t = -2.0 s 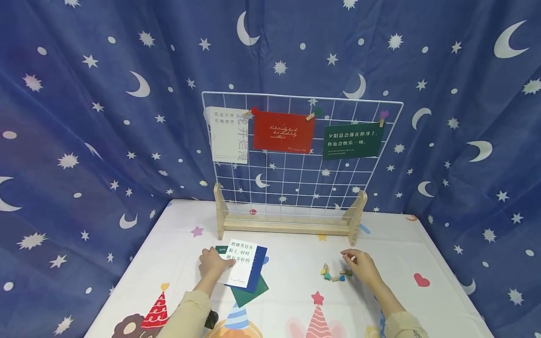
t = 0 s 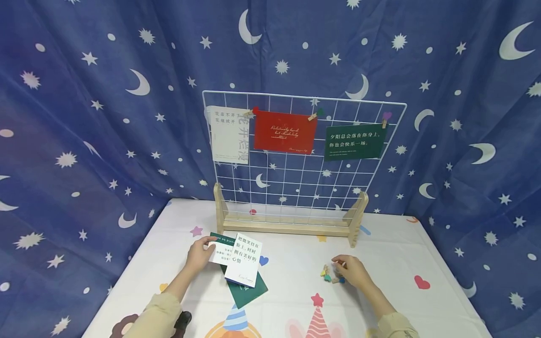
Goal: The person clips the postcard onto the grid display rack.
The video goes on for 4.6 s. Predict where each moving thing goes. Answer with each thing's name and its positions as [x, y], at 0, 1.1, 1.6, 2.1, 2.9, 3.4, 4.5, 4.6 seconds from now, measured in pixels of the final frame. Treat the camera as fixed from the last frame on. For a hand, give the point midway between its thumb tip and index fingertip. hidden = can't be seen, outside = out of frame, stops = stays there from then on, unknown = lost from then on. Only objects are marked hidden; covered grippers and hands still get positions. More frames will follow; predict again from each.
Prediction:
white postcard with green stripe: [226, 252] [220, 248] [206, 256] [207, 248] [212, 248] [211, 243] [222, 255] [223, 253]
left hand: [214, 242] [206, 245] [199, 243] [201, 247] [204, 251] [205, 256] [210, 259] [211, 260]
right hand: [332, 263] [322, 266] [319, 268] [318, 272] [321, 266] [325, 260] [334, 254] [333, 254]

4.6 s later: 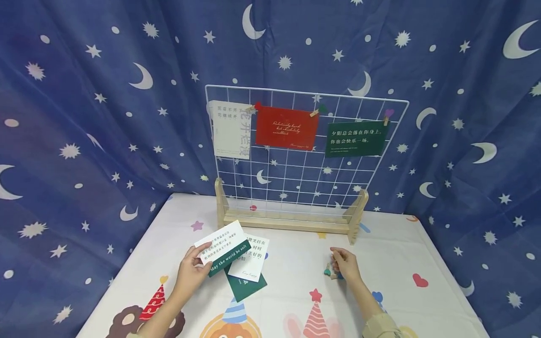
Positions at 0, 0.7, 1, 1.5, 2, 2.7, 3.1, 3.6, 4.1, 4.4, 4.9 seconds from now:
white postcard with green stripe: [223, 247] [231, 241] [236, 231] [245, 219] [254, 203] [261, 186] [260, 179] [260, 174] stops
wooden clip with yellow heart: hidden [338, 251] [329, 249] [322, 240] [320, 222] [303, 180] [298, 165] [292, 162] [291, 159] stops
left hand: [211, 253] [209, 243] [219, 242] [226, 227] [234, 207] [240, 189] [238, 182] [239, 176] [239, 174] stops
right hand: [332, 251] [334, 249] [329, 246] [323, 238] [320, 220] [306, 180] [301, 165] [296, 160] [293, 157] stops

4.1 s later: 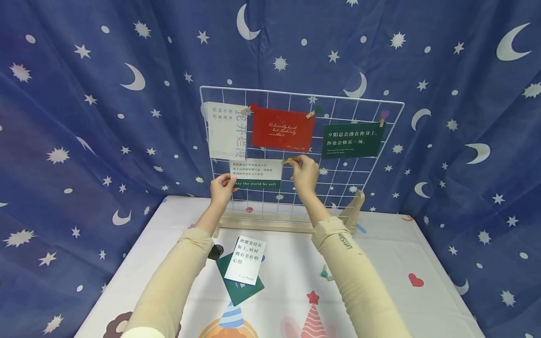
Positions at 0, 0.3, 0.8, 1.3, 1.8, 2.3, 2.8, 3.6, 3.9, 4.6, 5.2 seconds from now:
right hand: [289, 159] [287, 158] [288, 158] [290, 160] [291, 163] [289, 158] [294, 159] [293, 159] [291, 159] [295, 165] [295, 173]

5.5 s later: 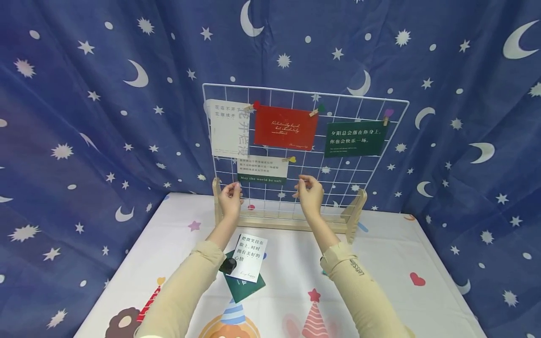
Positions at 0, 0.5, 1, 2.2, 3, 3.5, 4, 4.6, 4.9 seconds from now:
left hand: [238, 183] [241, 190] [241, 203] [235, 226] [240, 240] [246, 245] [247, 251] [248, 253] [253, 251]
right hand: [298, 177] [301, 187] [306, 203] [317, 232] [330, 247] [339, 255] stops

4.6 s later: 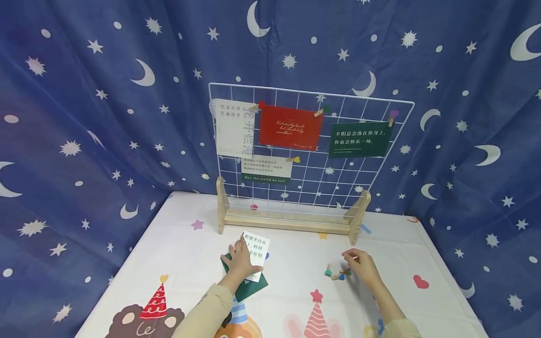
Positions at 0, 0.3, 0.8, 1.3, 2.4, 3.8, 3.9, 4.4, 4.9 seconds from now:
white postcard with large green text: [253, 255] [256, 252] [252, 246] [246, 241] [250, 233] [256, 230] [256, 230] [259, 229] [268, 227]
wooden clip with teal heart: [328, 271] [328, 271] [328, 271] [328, 271] [328, 271] [330, 263] [330, 263] [333, 256] [327, 249]
left hand: [251, 252] [255, 251] [245, 243] [240, 239] [243, 236] [248, 235] [248, 235] [251, 235] [259, 236]
right hand: [343, 255] [341, 256] [338, 255] [336, 257] [331, 267] [330, 265] [329, 265] [330, 258] [326, 251]

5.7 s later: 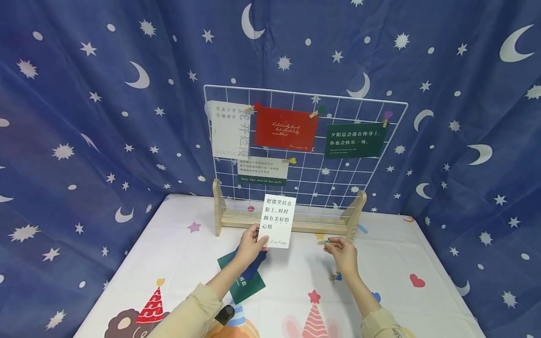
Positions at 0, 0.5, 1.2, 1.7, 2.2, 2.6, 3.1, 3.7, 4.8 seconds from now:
white postcard with large green text: [276, 222] [282, 217] [290, 208] [296, 204] [300, 197] [306, 189] [313, 185] [316, 180] [321, 176]
wooden clip with teal heart: [325, 242] [329, 233] [330, 226] [330, 221] [336, 197] [341, 182] [346, 166] [348, 163] [346, 161]
left hand: [266, 233] [271, 228] [279, 221] [285, 215] [289, 209] [295, 203] [300, 197] [303, 192] [309, 185]
right hand: [325, 242] [329, 234] [331, 225] [333, 219] [340, 197] [344, 182] [350, 167] [354, 161] [350, 160]

